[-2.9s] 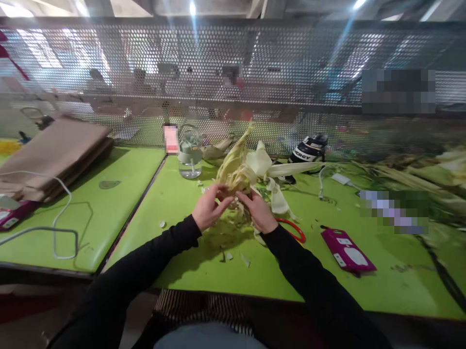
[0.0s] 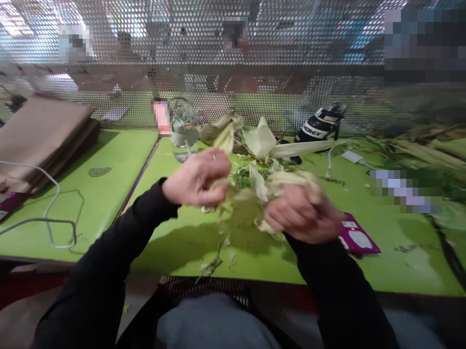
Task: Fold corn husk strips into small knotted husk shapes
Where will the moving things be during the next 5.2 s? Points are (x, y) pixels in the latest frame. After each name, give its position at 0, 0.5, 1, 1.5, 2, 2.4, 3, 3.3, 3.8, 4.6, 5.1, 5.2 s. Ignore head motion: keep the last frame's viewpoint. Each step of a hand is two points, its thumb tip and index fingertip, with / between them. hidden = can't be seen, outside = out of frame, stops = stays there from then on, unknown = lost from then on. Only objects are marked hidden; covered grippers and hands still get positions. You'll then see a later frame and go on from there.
bunch of pale corn husks: (291, 184) (241, 175) (224, 176) (226, 173) (237, 169) (233, 174) (236, 169) (227, 174) (226, 174) (225, 168) (230, 168) (230, 169)
left hand: (226, 191)/(217, 194) (242, 186)/(237, 181) (232, 186)/(231, 181) (228, 186)/(229, 177) (206, 169)/(208, 161) (226, 182)/(225, 182) (223, 171)/(215, 160) (225, 178)/(225, 179) (223, 176)/(222, 178) (225, 179)/(223, 175) stops

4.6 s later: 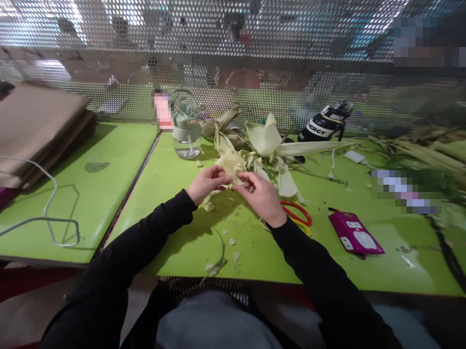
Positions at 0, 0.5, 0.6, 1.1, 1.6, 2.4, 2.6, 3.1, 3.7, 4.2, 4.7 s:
pale corn husk strip: hidden hidden hidden (204, 152) (143, 109) (226, 176) (222, 187) (211, 172) (194, 152) (232, 168) (233, 181)
long greenish corn husk strip: hidden hidden hidden (275, 154) (340, 142) hidden hidden hidden hidden hidden hidden
scissors with red and yellow handles: (292, 212) (292, 212) (292, 212) (292, 212) (292, 212) (292, 212) (292, 212) (292, 212) (292, 212) (292, 212) (279, 212)
left hand: (230, 177)/(228, 173) (226, 180)/(228, 178) (228, 178)/(227, 176) (200, 148)/(200, 147) (143, 113)/(142, 112) (230, 175)/(228, 174) (212, 154)/(216, 164) (188, 150)/(196, 152) (188, 143)/(192, 144) (226, 159)/(226, 164) (231, 175)/(232, 176)
right hand: (229, 185)/(234, 178) (248, 173)/(251, 174) (247, 175)/(250, 175) (269, 164)/(277, 166) (327, 153)/(335, 159) (226, 189)/(226, 187) (222, 200)/(222, 203) (243, 180)/(239, 187) (271, 162)/(270, 164) (235, 184)/(232, 196) (295, 220)/(288, 214)

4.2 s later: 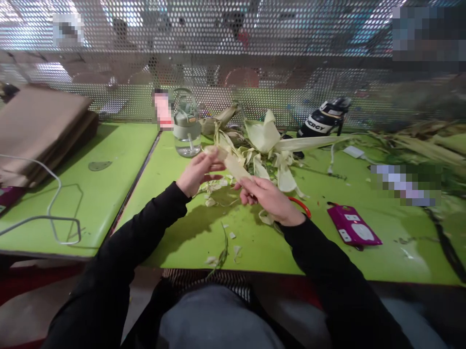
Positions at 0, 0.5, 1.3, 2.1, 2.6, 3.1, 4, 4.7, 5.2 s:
pale corn husk strip: (232, 164) (233, 176) (224, 164) (233, 170) (240, 180) (238, 218) (238, 194) (234, 171) (242, 183)
scissors with red and yellow handles: (299, 205) (279, 207) (287, 201) (260, 201) (278, 208) (275, 216) (277, 210) (291, 210) (279, 208)
left hand: (225, 154)/(226, 160) (231, 170)/(232, 172) (218, 162)/(219, 161) (229, 171)/(230, 167) (237, 177)/(237, 177) (245, 217)/(246, 217) (240, 189)/(232, 198) (232, 171)/(227, 181) (242, 183)/(235, 192)
right hand: (235, 179)/(232, 191) (294, 214)/(288, 209) (272, 207)/(278, 209) (248, 204)/(257, 214) (280, 207)/(287, 208) (247, 180)/(246, 188) (275, 211)/(286, 210) (283, 222)/(286, 212) (273, 224)/(269, 216)

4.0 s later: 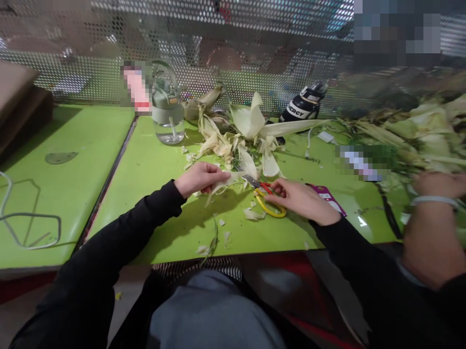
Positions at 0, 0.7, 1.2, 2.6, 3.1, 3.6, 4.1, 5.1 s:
pale corn husk strip: (227, 179) (223, 156) (231, 168) (226, 154) (222, 160) (229, 161) (225, 161) (223, 166)
scissors with red and yellow handles: (264, 193) (276, 191) (267, 190) (282, 191) stops
left hand: (229, 174)/(221, 184) (221, 156)/(216, 167) (230, 168)/(224, 178) (228, 166)/(221, 170) (230, 178)/(228, 175) (223, 170)/(225, 176) (226, 178)/(227, 174) (225, 184)/(222, 183)
right hand: (262, 194)/(271, 192) (270, 203)/(271, 194) (262, 206)/(257, 199) (224, 168)/(227, 180) (227, 170)/(232, 178) (234, 173)/(239, 178) (228, 173)/(233, 179) (250, 164)/(262, 174)

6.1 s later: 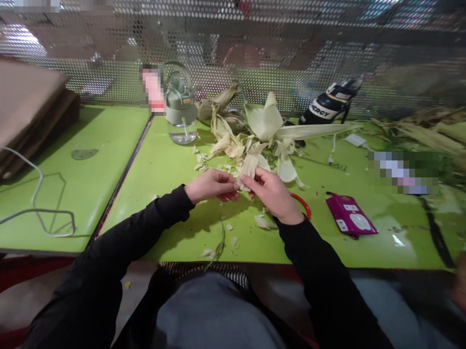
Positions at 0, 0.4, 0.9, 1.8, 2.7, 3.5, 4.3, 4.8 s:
pale corn husk strip: (250, 166) (247, 170) (245, 174) (249, 172) (237, 177) (247, 202) (236, 179) (244, 169)
left hand: (239, 186)/(237, 190) (236, 188)/(232, 195) (232, 192)/(230, 198) (235, 190)/(231, 193) (231, 165)/(229, 168) (241, 185)/(237, 187) (233, 165)/(228, 167) (236, 180)/(234, 183)
right hand: (238, 176)/(243, 181) (235, 182)/(237, 184) (232, 186)/(243, 194) (235, 184)/(237, 183) (235, 186)/(242, 197) (238, 176)/(242, 181) (231, 181)/(241, 191) (234, 183)/(239, 184)

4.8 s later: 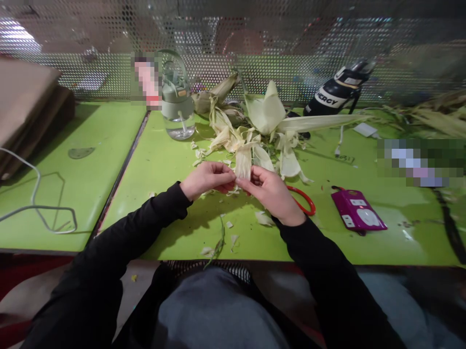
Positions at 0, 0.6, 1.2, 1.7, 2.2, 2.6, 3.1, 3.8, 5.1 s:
pale corn husk strip: (243, 164) (245, 163) (249, 164) (249, 161) (224, 165) (184, 120) (226, 165) (230, 166) (209, 148)
scissors with red and yellow handles: (300, 198) (300, 198) (300, 198) (300, 198) (300, 198) (300, 198) (300, 198) (300, 198) (261, 202)
left hand: (236, 175)/(233, 179) (238, 177)/(233, 181) (239, 181)/(235, 179) (174, 114)/(179, 115) (225, 170)/(222, 176) (194, 126)/(195, 130) (227, 168)/(223, 173) (232, 177)/(229, 172) (211, 150)/(212, 149)
right hand: (233, 179)/(238, 180) (236, 178)/(236, 180) (242, 180)/(239, 179) (239, 174)/(240, 173) (226, 183)/(227, 175) (261, 156)/(263, 147) (231, 183)/(227, 171) (234, 187)/(230, 184) (266, 209)/(267, 200)

